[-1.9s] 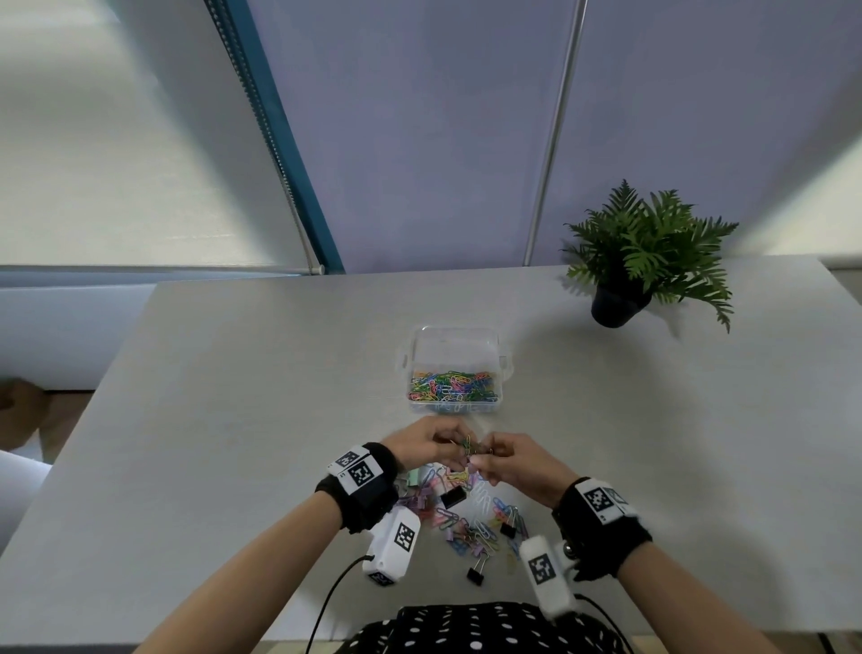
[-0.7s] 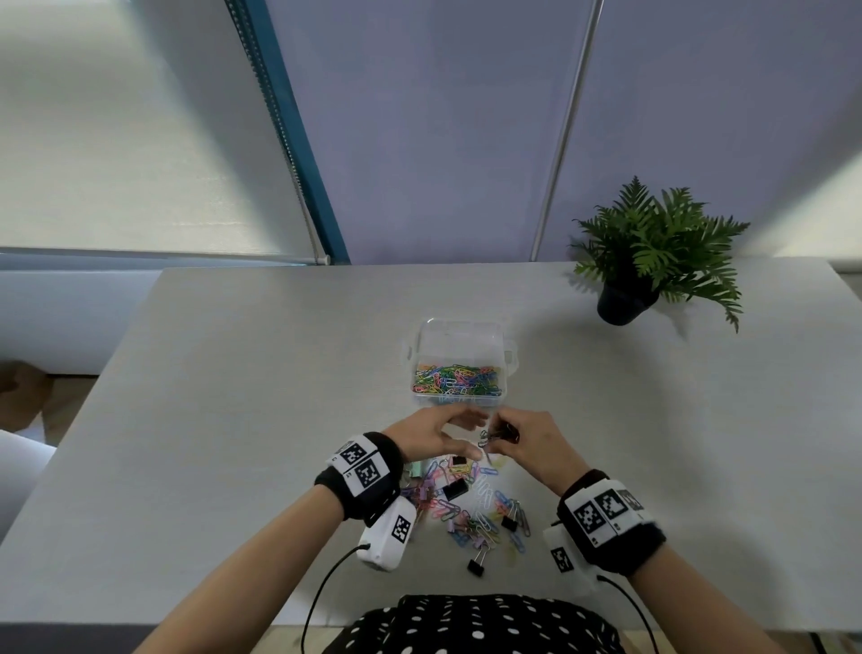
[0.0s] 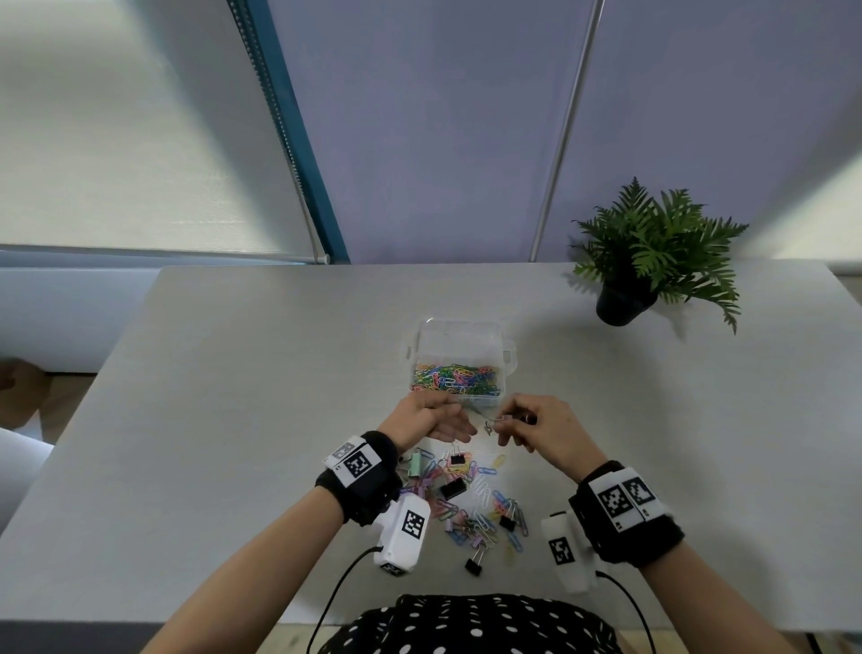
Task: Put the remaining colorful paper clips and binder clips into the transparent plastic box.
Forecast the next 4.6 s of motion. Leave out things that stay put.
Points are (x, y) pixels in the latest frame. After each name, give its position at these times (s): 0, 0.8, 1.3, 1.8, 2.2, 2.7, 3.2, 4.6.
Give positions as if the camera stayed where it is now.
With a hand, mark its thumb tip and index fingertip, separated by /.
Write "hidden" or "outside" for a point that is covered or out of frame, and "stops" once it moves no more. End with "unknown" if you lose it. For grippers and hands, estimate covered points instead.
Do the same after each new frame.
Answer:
medium black binder clip: (453, 488) (453, 488) (453, 488) (453, 488) (453, 488) (455, 489) (448, 454) (439, 449)
bunch of colorful paper clips: (485, 417) (485, 402) (448, 384) hidden hidden hidden hidden hidden
left hand: (459, 406)/(468, 418) (471, 410)/(474, 406) (444, 383)/(450, 388) (440, 347)/(441, 351) (447, 384)/(459, 369) (437, 502)/(457, 484) (433, 454)/(444, 441) (448, 545)/(463, 544)
right hand: (491, 421)/(497, 428) (490, 400)/(495, 407) (491, 420)/(496, 424) (475, 460)/(478, 450) (480, 476)/(473, 456) (487, 479)/(476, 464) (505, 469)/(505, 463) (518, 561)/(518, 555)

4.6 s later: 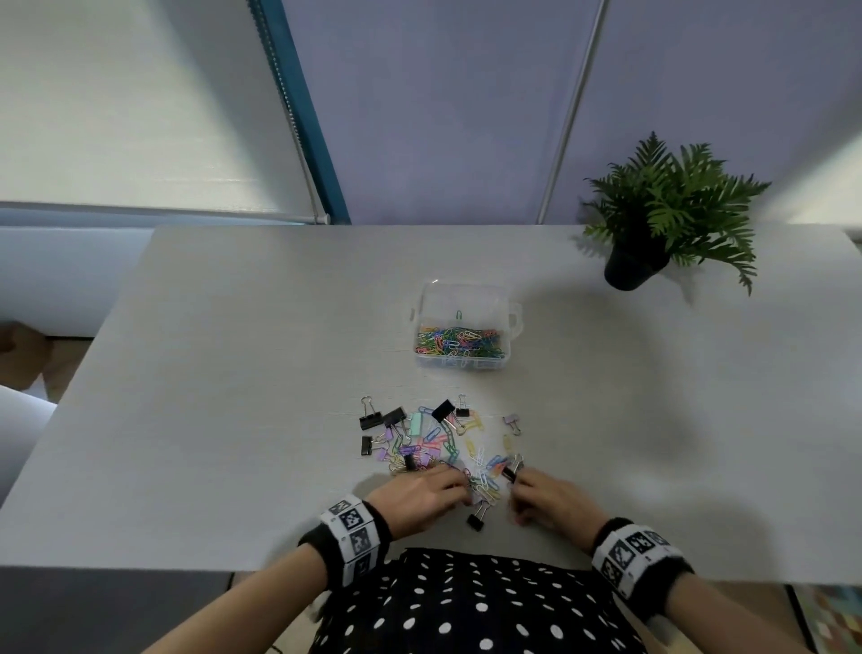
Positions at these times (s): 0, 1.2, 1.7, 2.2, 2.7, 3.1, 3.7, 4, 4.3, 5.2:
transparent plastic box: (463, 326) (463, 326) (463, 326) (459, 324) (457, 347) (462, 351) stops
small black binder clip: (509, 473) hidden hidden (543, 468) stops
left hand: (452, 501)/(466, 500) (472, 452)/(474, 441) (440, 328)/(436, 327) (418, 333)/(399, 307) (412, 359)/(406, 348) (417, 365)/(402, 348) (479, 471)/(500, 441) (489, 456)/(490, 447) (485, 460)/(488, 449) (456, 385)/(472, 373)
right hand: (519, 516)/(520, 511) (504, 462)/(508, 455) (487, 339)/(489, 334) (469, 298)/(460, 303) (463, 329)/(461, 332) (466, 360)/(473, 357) (515, 482)/(514, 448) (519, 462)/(516, 456) (519, 458)/(516, 455) (516, 413)/(513, 410)

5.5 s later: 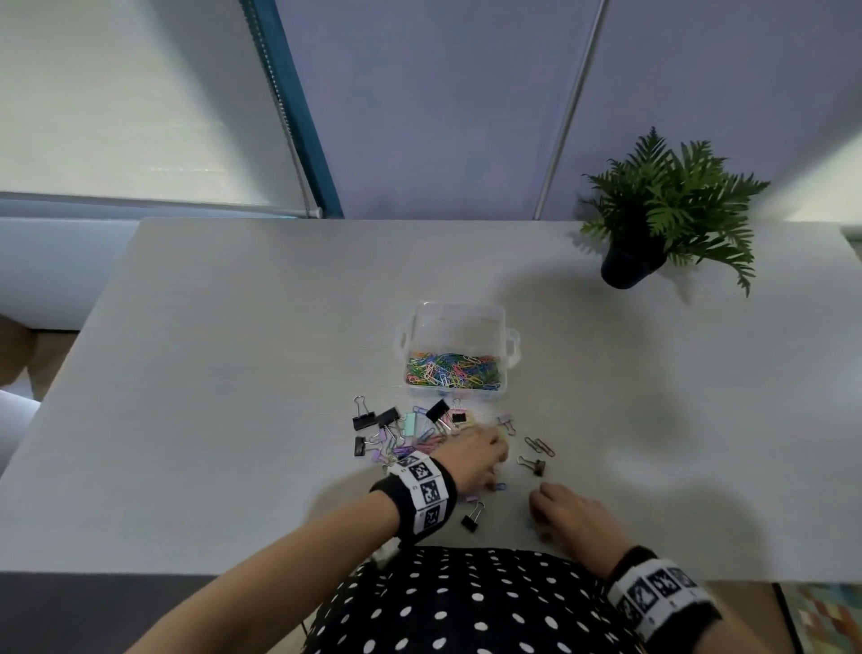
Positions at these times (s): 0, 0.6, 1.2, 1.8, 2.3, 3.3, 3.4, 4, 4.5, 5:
small lilac binder clip: (506, 422) (506, 422) (506, 422) (506, 425) (512, 422) (525, 417) stops
left hand: (485, 464)/(497, 452) (479, 442)/(477, 439) (479, 460)/(486, 453) (484, 477)/(496, 460) (485, 485)/(497, 459) (451, 369)/(461, 366) (461, 406)/(465, 407) (429, 427)/(430, 421) (440, 423)/(446, 403) (436, 419)/(443, 398)
right hand: (533, 521)/(533, 504) (548, 444)/(547, 437) (537, 443)/(535, 438) (519, 445)/(505, 432) (512, 436)/(508, 434) (516, 385)/(517, 394) (515, 418)/(523, 421) (474, 424)/(468, 407) (480, 429)/(478, 421) (484, 430)/(472, 412)

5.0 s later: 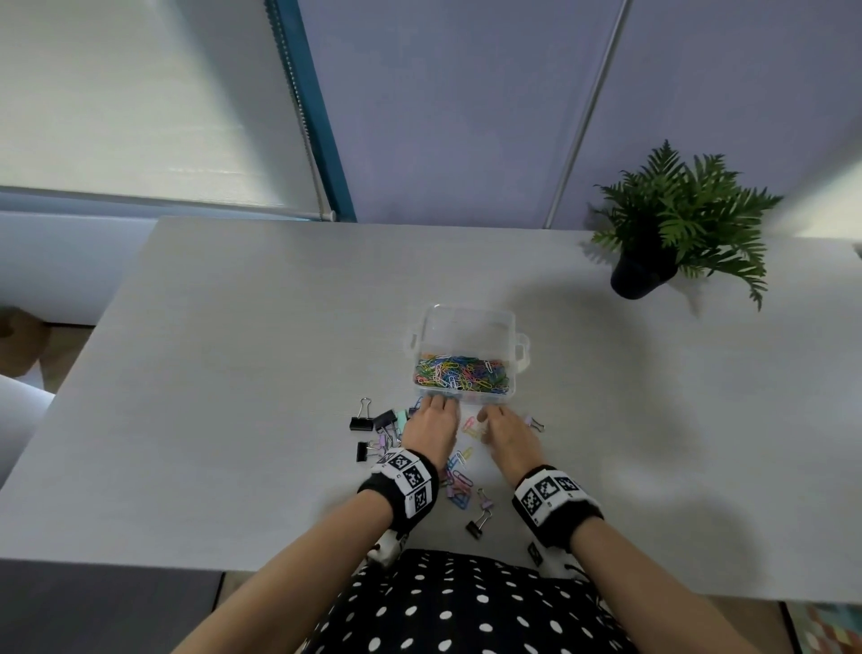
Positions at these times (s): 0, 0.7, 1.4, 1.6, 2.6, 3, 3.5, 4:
left hand: (443, 423)/(451, 402) (455, 431)/(459, 421) (465, 460)/(480, 449) (462, 462)/(471, 451) (438, 478)/(451, 473) (437, 467)/(446, 446) (429, 506)/(450, 482) (444, 364)/(443, 367)
right hand: (491, 435)/(480, 417) (494, 443)/(485, 438) (486, 370)/(485, 363) (481, 358)/(480, 354) (465, 496)/(464, 453) (481, 466)/(474, 458) (509, 445)/(500, 441) (500, 375)/(493, 369)

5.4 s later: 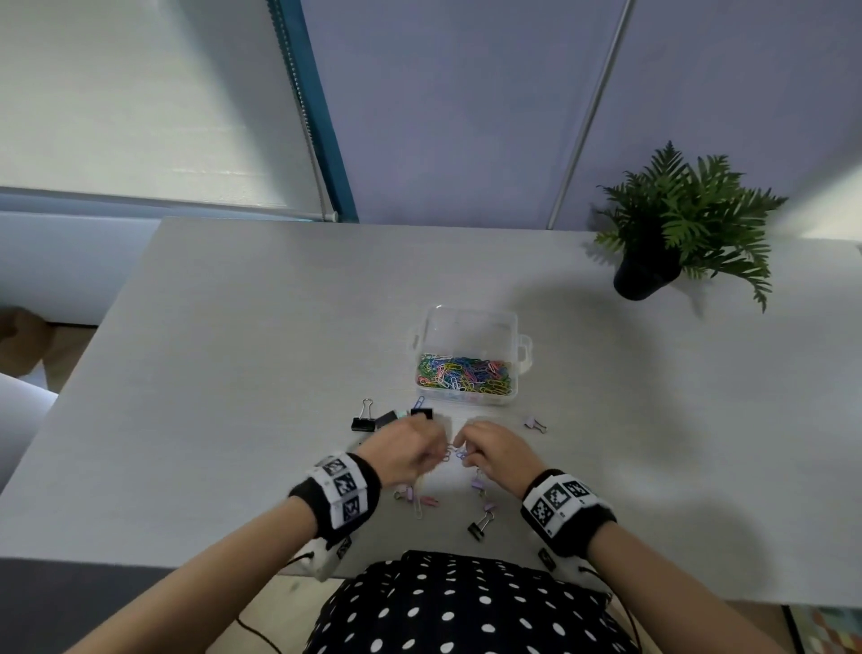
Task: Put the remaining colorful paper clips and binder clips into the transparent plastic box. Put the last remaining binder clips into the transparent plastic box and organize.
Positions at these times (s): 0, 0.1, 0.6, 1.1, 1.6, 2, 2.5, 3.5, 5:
left hand: (440, 456)/(437, 454) (424, 424)/(421, 423) (435, 357)/(437, 359) (399, 359)/(415, 362) (411, 496)/(415, 495) (412, 512)/(423, 498) (375, 473)/(386, 482) (411, 487)/(413, 483) (431, 429)/(442, 427)
right hand: (466, 457)/(459, 444) (455, 458)/(450, 448) (449, 470)/(451, 456) (495, 384)/(491, 380) (456, 472)/(456, 457) (446, 471)/(432, 459) (434, 477)/(422, 467) (455, 472)/(462, 467) (470, 450)/(479, 442)

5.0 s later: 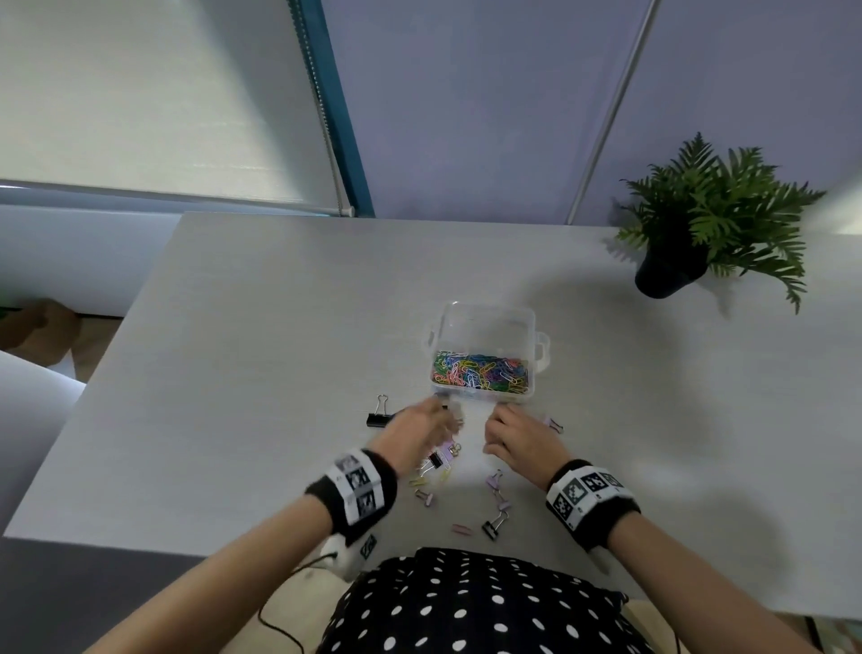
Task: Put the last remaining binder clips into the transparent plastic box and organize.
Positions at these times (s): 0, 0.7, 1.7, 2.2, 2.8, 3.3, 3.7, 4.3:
left hand: (446, 427)/(457, 425) (474, 327)/(485, 335) (444, 455)/(454, 440) (436, 465)/(447, 455) (440, 507)/(466, 494) (437, 494)/(459, 493) (459, 519)/(467, 516) (432, 544)/(452, 530)
right hand: (485, 448)/(494, 441) (474, 455)/(470, 452) (478, 472)/(465, 431) (477, 465)/(477, 459) (484, 453)/(483, 457) (500, 449)/(497, 449) (513, 459)/(503, 456) (505, 463)/(507, 464)

